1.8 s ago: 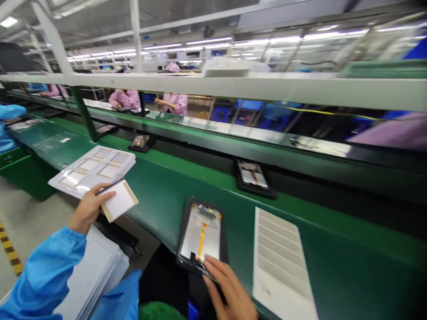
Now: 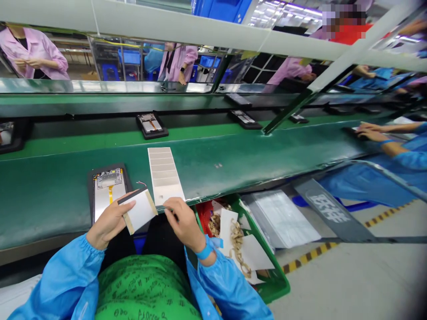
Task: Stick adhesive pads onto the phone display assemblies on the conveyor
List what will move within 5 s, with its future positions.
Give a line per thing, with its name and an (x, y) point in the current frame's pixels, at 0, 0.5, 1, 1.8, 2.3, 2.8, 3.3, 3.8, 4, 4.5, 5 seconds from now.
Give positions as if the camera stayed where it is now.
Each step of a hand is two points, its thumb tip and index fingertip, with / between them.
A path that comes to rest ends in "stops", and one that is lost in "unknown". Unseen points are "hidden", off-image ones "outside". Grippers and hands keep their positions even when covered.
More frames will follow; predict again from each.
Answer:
flat silver-white battery: (139, 211) (132, 206) (134, 211) (139, 214) (137, 211) (138, 214) (135, 213) (129, 207) (126, 208) (136, 224) (170, 218)
left hand: (139, 202)/(142, 191) (129, 197)/(130, 187) (133, 199)/(136, 191) (141, 208)/(146, 194) (135, 203)/(137, 190) (136, 207)/(138, 194) (132, 204)/(134, 193) (119, 192)/(126, 185) (118, 193)/(125, 185) (126, 203)/(142, 196) (171, 215)/(168, 198)
right hand: (168, 210)/(162, 206) (162, 219)/(159, 217) (160, 219)/(152, 217) (160, 218)/(158, 221) (160, 214)/(156, 212) (161, 213)/(159, 217) (161, 218)/(154, 213) (131, 233)/(128, 229) (127, 231)/(123, 233) (167, 201)/(166, 202) (201, 221)/(196, 224)

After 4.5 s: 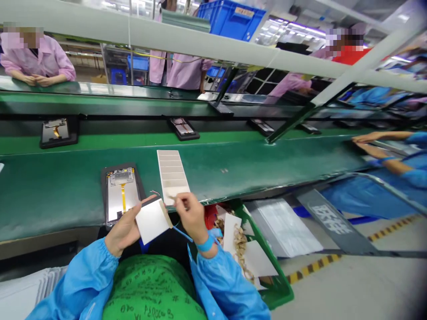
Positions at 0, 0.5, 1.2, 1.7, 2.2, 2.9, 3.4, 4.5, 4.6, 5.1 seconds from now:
flat silver-white battery: (153, 220) (183, 217) (170, 205) (156, 201) (151, 204) (157, 208) (160, 209) (126, 213) (126, 214) (106, 210)
left hand: (144, 200)/(156, 195) (186, 214)/(179, 198) (172, 198)/(167, 189) (158, 195)/(156, 185) (153, 197)/(152, 187) (161, 201)/(157, 188) (161, 198)/(164, 192) (111, 199)/(111, 198) (111, 201)/(109, 203) (96, 210)/(97, 204)
right hand: (181, 201)/(179, 202) (211, 222)/(206, 225) (190, 206)/(188, 214) (177, 204)/(172, 208) (174, 210)/(168, 208) (178, 208)/(177, 210) (232, 232)/(230, 233) (135, 208)/(130, 204) (134, 208)/(130, 203) (122, 205)/(122, 189)

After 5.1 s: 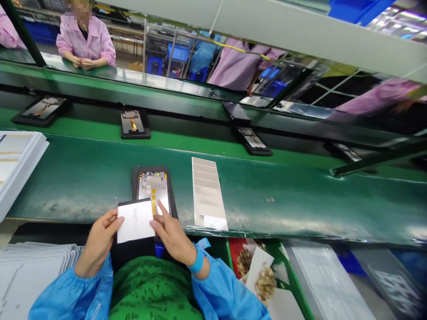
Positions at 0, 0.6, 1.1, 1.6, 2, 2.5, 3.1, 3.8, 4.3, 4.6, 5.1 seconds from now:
display assembly on black foam tray: (153, 194) (153, 194) (153, 194) (153, 194) (153, 194) (153, 194) (153, 194) (153, 194) (161, 200) (204, 143) (222, 130)
flat silver-white battery: (135, 221) (134, 217) (153, 206) (153, 206) (154, 206) (154, 205) (153, 206) (153, 206) (162, 208) (203, 145) (222, 132)
display assembly on black foam tray: (133, 123) (133, 123) (133, 123) (133, 123) (133, 123) (133, 123) (133, 123) (133, 123) (133, 123) (133, 123) (178, 127)
left hand: (126, 220)/(125, 209) (127, 212)/(124, 200) (146, 201)/(141, 192) (148, 200)/(141, 192) (147, 201)/(142, 192) (147, 201)/(143, 192) (145, 202)/(144, 193) (141, 203)/(135, 190) (153, 201)/(139, 185) (199, 140)/(190, 134) (175, 123)/(167, 119)
right hand: (153, 221)/(154, 200) (162, 201)/(158, 197) (168, 220)/(168, 204) (168, 220)/(164, 209) (168, 220)/(164, 210) (168, 219)/(163, 210) (167, 220)/(162, 211) (167, 221)/(162, 212) (180, 220)/(184, 204) (245, 205)/(242, 194) (214, 145)/(210, 141)

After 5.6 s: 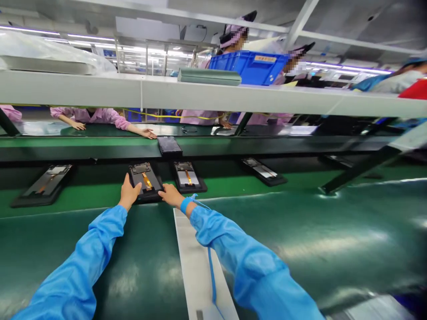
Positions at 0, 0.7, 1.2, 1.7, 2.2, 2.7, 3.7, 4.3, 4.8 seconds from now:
display assembly on black foam tray: (146, 180) (119, 305) (118, 280) stops
small grey adhesive pad: (199, 314) (199, 314) (191, 305) (178, 294) (120, 256) (121, 256) (121, 250) hidden hidden
left hand: (139, 184)/(129, 174) outside/(100, 293) outside outside (91, 311)/(110, 290) (105, 297)/(119, 277) (108, 291)/(116, 275) (96, 312)/(107, 293) outside
right hand: (158, 193)/(158, 189) outside outside/(189, 312) (181, 306)/(180, 308) (118, 263)/(119, 269) (118, 261)/(119, 266) (119, 257)/(119, 253) outside/(121, 293) unknown

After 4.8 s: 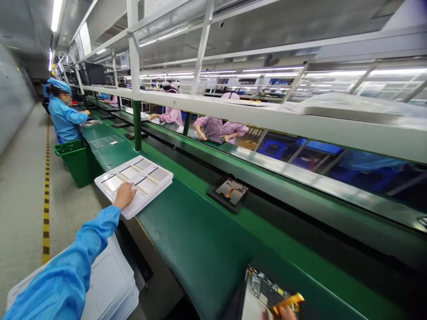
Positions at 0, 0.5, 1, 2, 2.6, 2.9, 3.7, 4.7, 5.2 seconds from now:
flat silver-white battery: (130, 190) (145, 176) outside outside outside hidden hidden outside outside
left hand: (138, 189)/(137, 185) (151, 176)/(145, 175) outside outside outside outside outside outside/(255, 311) outside/(258, 309)

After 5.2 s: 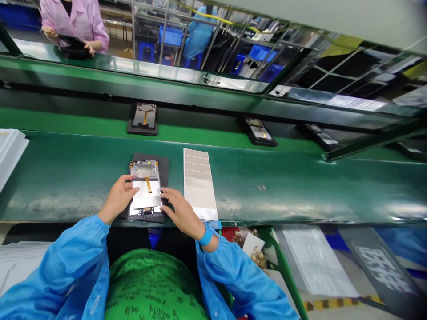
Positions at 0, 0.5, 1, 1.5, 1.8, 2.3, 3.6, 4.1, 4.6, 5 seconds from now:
display assembly on black foam tray: (147, 187) (147, 187) (147, 187) (147, 187) (147, 187) (147, 187) (123, 116) (130, 114) stops
flat silver-white battery: (147, 193) (146, 193) (146, 193) (145, 193) (145, 192) (145, 193) (122, 119) (130, 117) stops
display assembly on black foam tray: (144, 117) (144, 117) (144, 117) (144, 117) (144, 117) (144, 117) (144, 117) (144, 117) (202, 101) (163, 195)
left hand: (142, 188)/(135, 179) (140, 188)/(135, 179) (139, 188)/(135, 179) (136, 188)/(135, 177) (136, 188)/(134, 178) (136, 188)/(135, 179) (119, 111)/(111, 111) (163, 123)/(158, 122) unknown
right hand: (164, 206)/(159, 197) (162, 206)/(156, 196) (162, 205)/(155, 198) (162, 204)/(155, 199) (162, 205)/(155, 193) (163, 204)/(154, 199) (219, 200)/(214, 192) (214, 154)/(210, 148) (189, 136)/(187, 136) (172, 226)/(170, 206)

